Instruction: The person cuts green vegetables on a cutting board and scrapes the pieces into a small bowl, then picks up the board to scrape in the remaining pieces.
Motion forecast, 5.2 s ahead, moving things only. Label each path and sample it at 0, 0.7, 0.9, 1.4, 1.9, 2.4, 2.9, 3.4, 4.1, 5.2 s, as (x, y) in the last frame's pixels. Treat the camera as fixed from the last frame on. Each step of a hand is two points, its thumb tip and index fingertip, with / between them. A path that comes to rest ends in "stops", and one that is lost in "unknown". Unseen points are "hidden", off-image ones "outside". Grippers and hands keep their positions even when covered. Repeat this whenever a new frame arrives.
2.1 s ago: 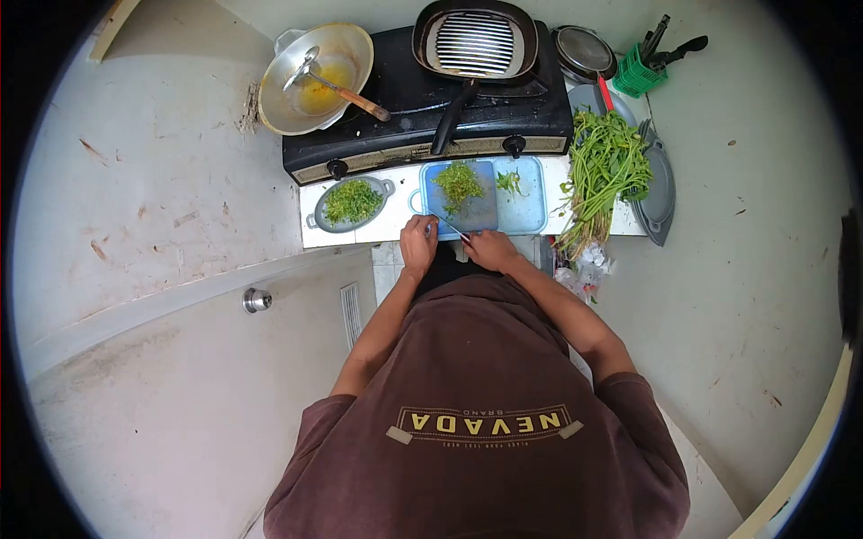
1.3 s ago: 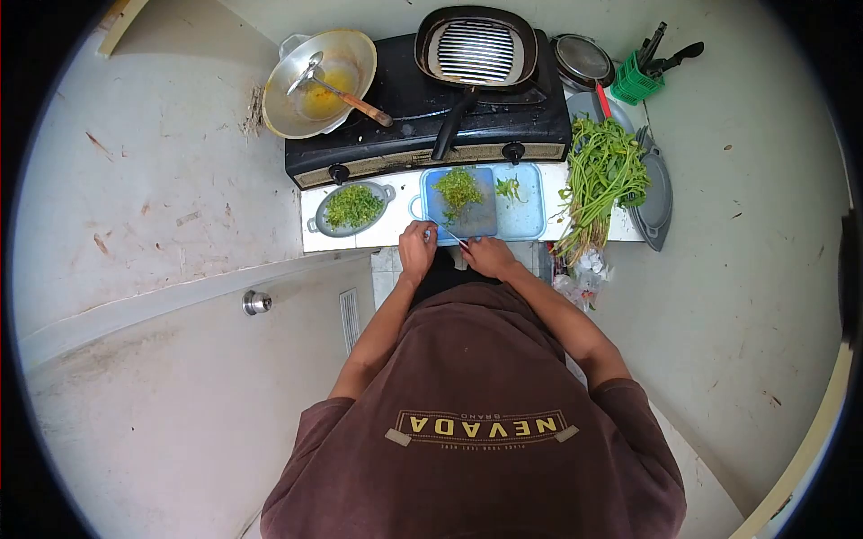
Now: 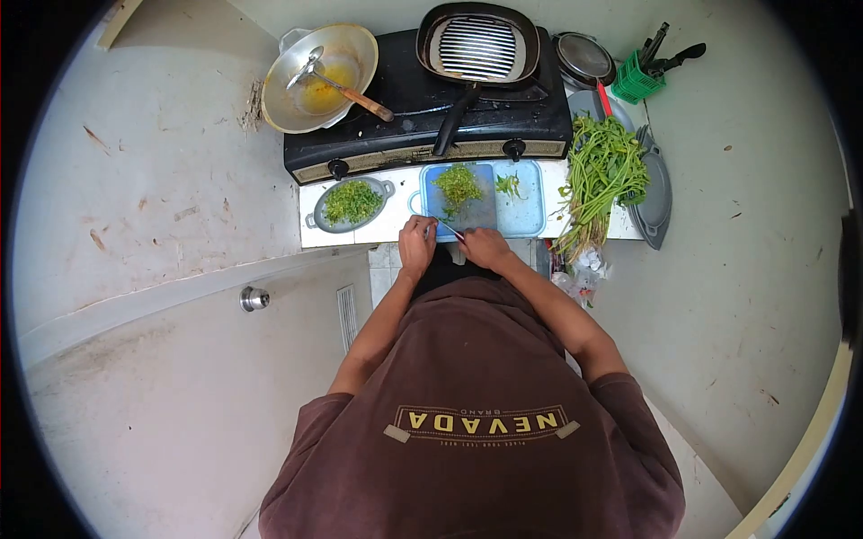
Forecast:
red-handled kitchen knife: (453, 232) (454, 234) (453, 232) (456, 234) (453, 234) (451, 229) (452, 233) (454, 229) (449, 229) (465, 210)
left hand: (434, 224)/(434, 222) (433, 226)/(434, 223) (432, 227)/(433, 224) (433, 224)/(433, 222) (432, 225)/(432, 223) (432, 232)/(434, 225) (432, 240)/(436, 225) (432, 244)/(435, 224) (430, 245)/(436, 223) (442, 222)/(446, 199)
right hand: (459, 244)/(471, 243) (459, 246)/(471, 244) (458, 244)/(470, 243) (463, 246)/(473, 245) (458, 248)/(469, 246) (458, 245)/(468, 243) (458, 248)/(469, 245) (459, 242)/(471, 240) (457, 243)/(467, 240) (469, 222)/(484, 218)

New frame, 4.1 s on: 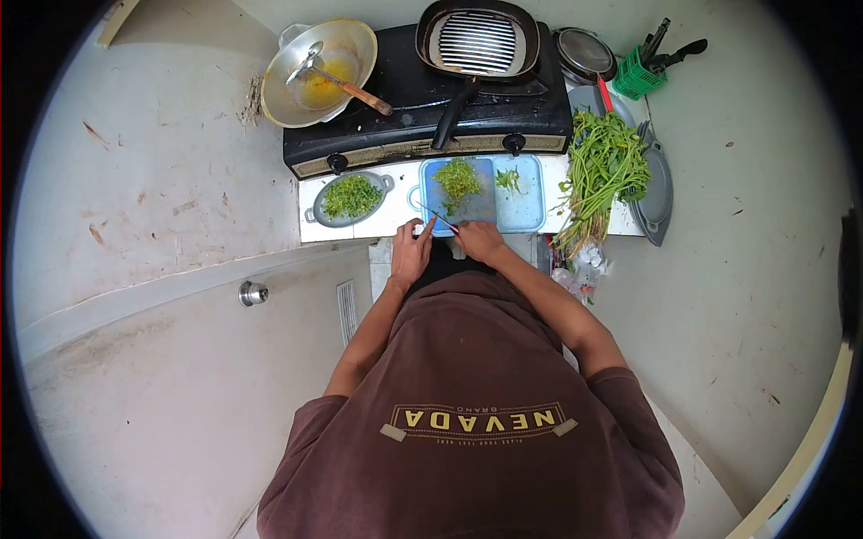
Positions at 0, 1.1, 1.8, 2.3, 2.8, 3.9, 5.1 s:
red-handled kitchen knife: (448, 224) (464, 204) (499, 213) (533, 250) (536, 269) (569, 220) (572, 180)
thin green vegetable sprig: hidden hidden hidden hidden (517, 185) (537, 182) (537, 192)
left hand: (429, 239)/(435, 217) (441, 216)/(444, 194) (450, 201)/(455, 184) (509, 184)/(518, 179) (516, 177)/(519, 176) (534, 182)/(538, 183) (536, 206)/(538, 191)
right hand: (456, 237)/(466, 234) (468, 216)/(483, 213) (503, 227)/(513, 229) (529, 266)/(531, 277) (528, 280)/(526, 291) (554, 230)/(546, 234) (545, 197)/(555, 194)

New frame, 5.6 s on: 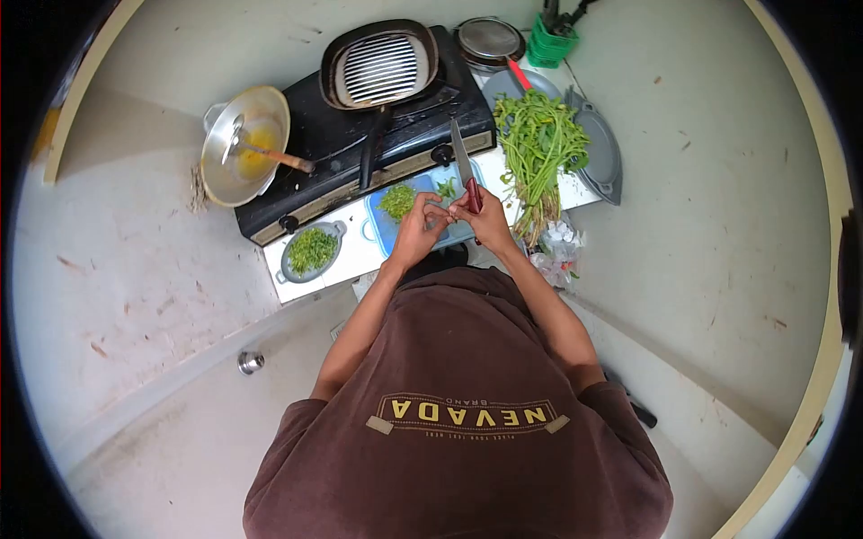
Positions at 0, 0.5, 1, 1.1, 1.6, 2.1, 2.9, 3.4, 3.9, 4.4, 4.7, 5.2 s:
red-handled kitchen knife: (465, 168) (422, 180) (423, 187) (425, 193) (432, 239) (417, 251) (413, 247) (411, 244) (414, 250) (412, 245) stops
thin green vegetable sprig: (442, 208) (410, 223) (401, 225) (397, 229) (389, 234) stops
left hand: (450, 219)/(439, 201) (413, 226)/(415, 223) (392, 229)/(394, 227) (389, 235)/(390, 231) (384, 238)/(386, 234) (385, 244)/(387, 239) stops
right hand: (451, 208)/(460, 202) (414, 216)/(424, 211) (419, 218)/(424, 212) (425, 224)/(429, 220) (443, 265)/(442, 259) (422, 263)/(434, 260) (420, 260)/(431, 255) stops

